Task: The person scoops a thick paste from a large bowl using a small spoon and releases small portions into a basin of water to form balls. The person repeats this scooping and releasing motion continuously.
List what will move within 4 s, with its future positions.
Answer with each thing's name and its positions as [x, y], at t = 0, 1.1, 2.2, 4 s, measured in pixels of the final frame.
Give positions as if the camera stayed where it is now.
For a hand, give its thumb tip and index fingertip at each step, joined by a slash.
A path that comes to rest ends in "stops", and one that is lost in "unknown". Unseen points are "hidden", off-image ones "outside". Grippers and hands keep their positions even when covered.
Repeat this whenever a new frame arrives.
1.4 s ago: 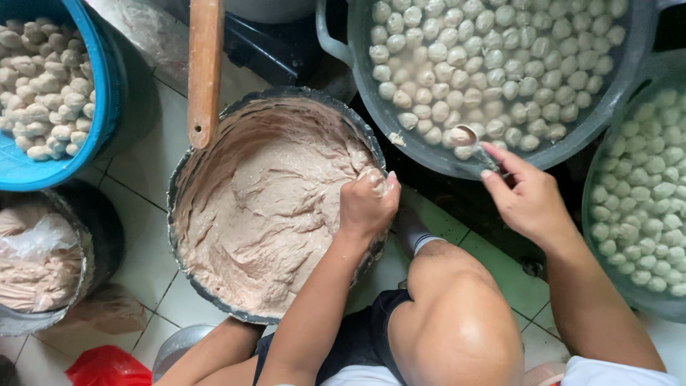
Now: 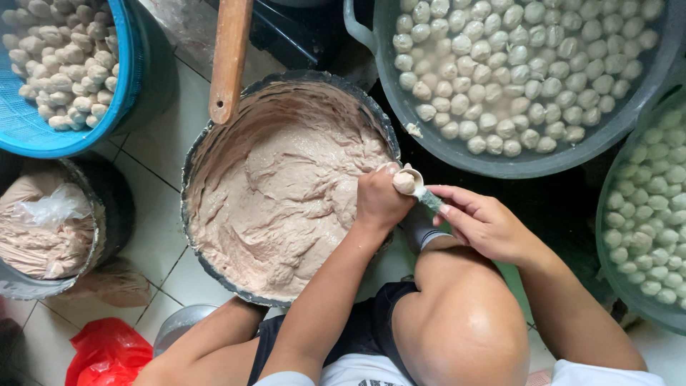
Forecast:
small spoon with green handle: [420, 190] [486, 132] [415, 176] hidden
left hand: [417, 181]/[402, 181] [384, 153]/[360, 152] [402, 166]/[392, 167] [268, 223]/[267, 234]
right hand: [455, 206]/[436, 188] [487, 160]/[490, 130] [446, 198]/[433, 178] unknown

